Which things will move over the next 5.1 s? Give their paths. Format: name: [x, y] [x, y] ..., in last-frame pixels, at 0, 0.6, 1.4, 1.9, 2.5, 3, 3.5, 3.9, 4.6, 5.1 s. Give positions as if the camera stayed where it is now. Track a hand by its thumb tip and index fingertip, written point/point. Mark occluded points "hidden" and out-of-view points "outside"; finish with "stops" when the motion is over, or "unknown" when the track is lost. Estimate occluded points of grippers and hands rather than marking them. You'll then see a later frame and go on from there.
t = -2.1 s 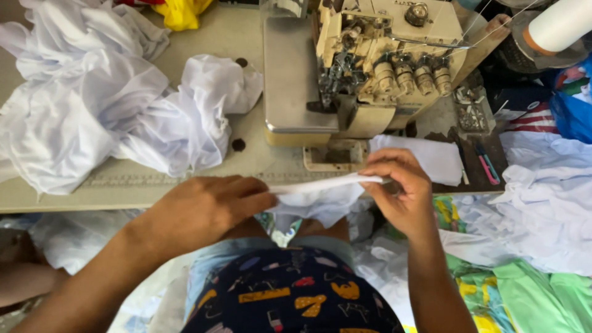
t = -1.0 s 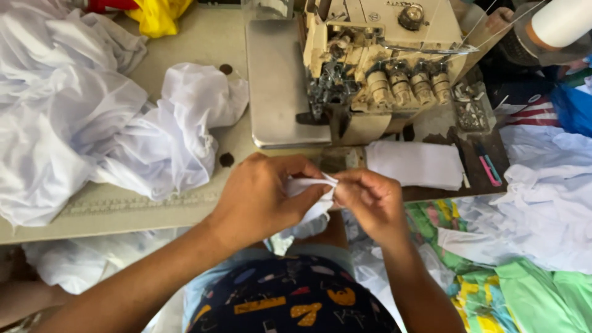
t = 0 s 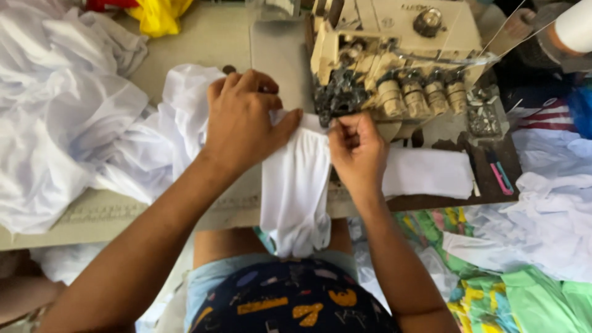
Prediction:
small white pants: [296, 185] [293, 182] [295, 201] [311, 206] [322, 199] [302, 161] [296, 139] [299, 144] [299, 165] [304, 165]
left hand: [299, 112]/[283, 110] [298, 251]/[294, 238] [311, 296]/[315, 288] [321, 209]/[325, 196] [332, 175]/[328, 144] [293, 91]/[292, 75] [328, 230]/[335, 200] [260, 197]/[263, 195] [291, 257]/[283, 250] [351, 281]/[356, 273]
right hand: [335, 125]/[340, 127] [314, 237]/[324, 228] [325, 255]/[318, 247] [328, 255]/[325, 247] [341, 234]/[337, 232] [339, 148]/[343, 161] [349, 202]/[347, 191] [367, 207]/[349, 190] [355, 248]/[360, 223] [368, 258]/[378, 234]

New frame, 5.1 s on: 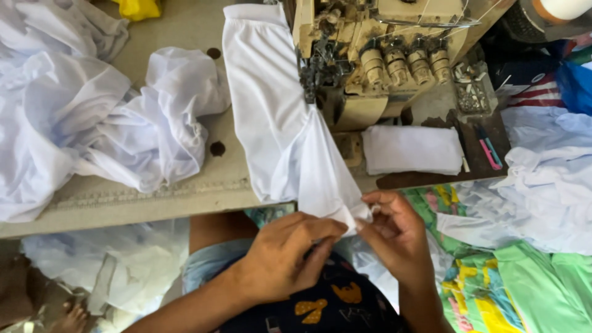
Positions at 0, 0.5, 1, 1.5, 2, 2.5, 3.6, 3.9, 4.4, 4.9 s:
small white pants: [287, 130] [287, 128] [287, 122] [290, 122] [288, 116] [281, 90] [283, 172] [311, 191] hidden hidden
small white pants: [174, 109] [174, 109] [174, 109] [174, 109] [174, 109] [174, 109] [174, 109] [174, 109] [175, 114] [239, 142]
left hand: [333, 238]/[338, 228] [344, 232]/[347, 220] [345, 230]/[341, 221] [302, 140]/[284, 139] [249, 123]/[270, 113] [262, 82]/[255, 39] [309, 233]/[325, 191] [218, 171]/[221, 164] [167, 131]/[148, 132] [232, 173]/[253, 123]
right hand: [355, 223]/[364, 199] [355, 223]/[366, 191] [365, 213]/[376, 179] [391, 196]/[404, 177] [358, 220]/[356, 216] [327, 176]/[327, 171] [332, 145]/[330, 139] [402, 179]/[405, 149] [506, 232]/[518, 208] [281, 164]/[294, 145]

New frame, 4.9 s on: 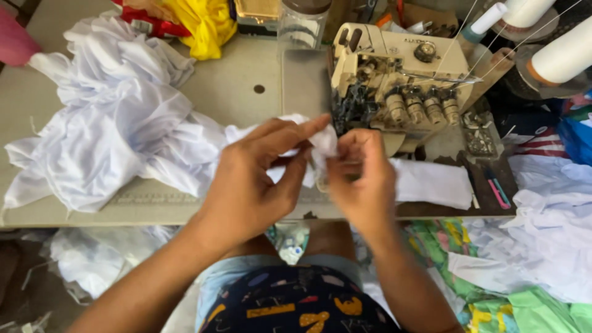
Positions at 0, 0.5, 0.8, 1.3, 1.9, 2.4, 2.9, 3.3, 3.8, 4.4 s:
small white pants: [287, 148] [367, 207] [333, 211] [340, 217] [339, 194] [328, 196] [314, 175] [315, 179] [312, 177] [313, 185]
left hand: [304, 154]/[327, 118] [302, 169]/[325, 141] [313, 197]/[318, 176] [287, 226]/[302, 214] [352, 219]/[349, 221] [348, 165]/[344, 162] [329, 123]/[308, 127] [324, 116]/[309, 115] [290, 242]/[289, 233] [314, 229]/[312, 227]
right hand: [326, 163]/[339, 148] [504, 176]/[520, 153] [391, 202]/[413, 177] [402, 185]/[402, 174] [355, 174]/[357, 172] [357, 178]/[353, 173] [356, 127]/[352, 124] [356, 124]/[357, 123] [328, 229]/[331, 229] [337, 223]/[336, 216]

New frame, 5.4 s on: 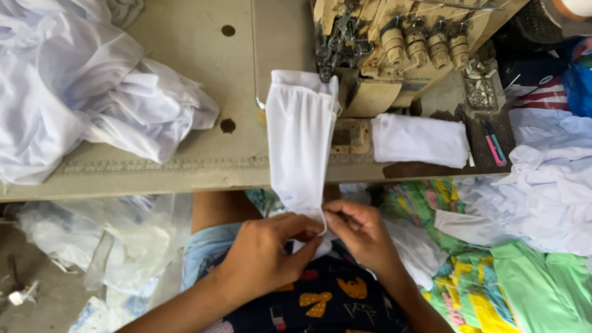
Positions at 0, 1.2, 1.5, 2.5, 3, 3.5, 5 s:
small white pants: [302, 153] [310, 132] [307, 101] [304, 90] [313, 98] [318, 99] [249, 90]
left hand: [317, 241]/[320, 233] [307, 68]/[312, 50] [289, 21]/[301, 14] [346, 210]/[369, 197] [333, 142]/[326, 173] [288, 99]/[250, 67] [214, 159]/[229, 149]
right hand: [327, 215]/[321, 214] [341, 154]/[341, 151] [343, 98]/[340, 111] [367, 204]/[380, 163] [394, 191]/[410, 157] [370, 202]/[374, 200] [321, 152]/[321, 106]

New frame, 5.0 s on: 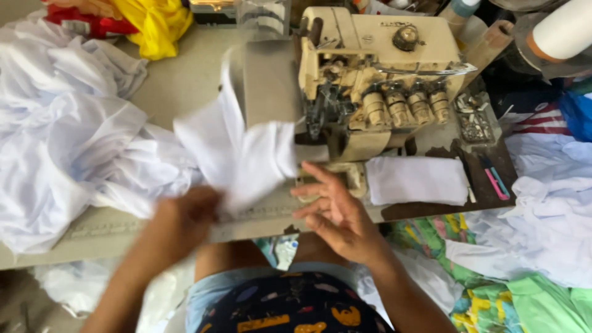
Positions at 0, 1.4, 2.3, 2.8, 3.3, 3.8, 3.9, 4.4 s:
small white pants: hidden [212, 296] [307, 256] [306, 248] [293, 233] [291, 228] [293, 220] [293, 198]
left hand: [209, 221]/[224, 210] outside [241, 274]/[271, 264] [256, 284]/[242, 286] [315, 221]/[320, 218] [301, 208]/[293, 189] [295, 193]/[278, 181] [290, 131]/[275, 135]
right hand: [309, 216]/[307, 169] outside/[388, 241] [350, 234]/[351, 223] [358, 203]/[355, 195] [329, 203]/[326, 198] [331, 199]/[324, 195] [334, 182]/[327, 177] [327, 137]/[337, 142]

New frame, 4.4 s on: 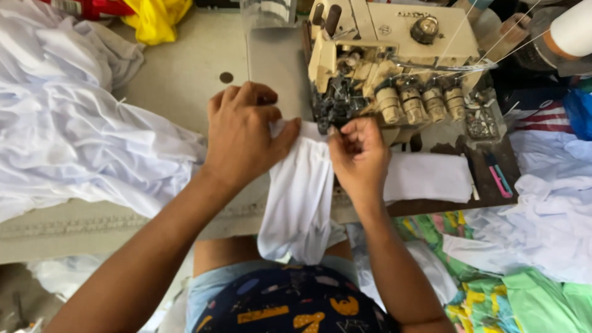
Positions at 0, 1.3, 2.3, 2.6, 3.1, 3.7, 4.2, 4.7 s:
small white pants: [298, 192] [302, 200] [316, 220] [319, 211] [301, 167] [302, 146] [308, 158] [307, 155]
left hand: [297, 123]/[280, 126] [303, 275]/[300, 269] [334, 191]/[330, 160] [339, 190]/[331, 153] [288, 98]/[289, 84] [320, 195]/[307, 192] [338, 277]/[344, 266] [360, 276]/[384, 262]
right hand: [334, 130]/[345, 135] [337, 247]/[336, 242] [332, 265]/[330, 263] [335, 249]/[330, 248] [335, 161]/[336, 173] [346, 185]/[346, 183] [361, 240]/[367, 213] [374, 256]/[376, 224]

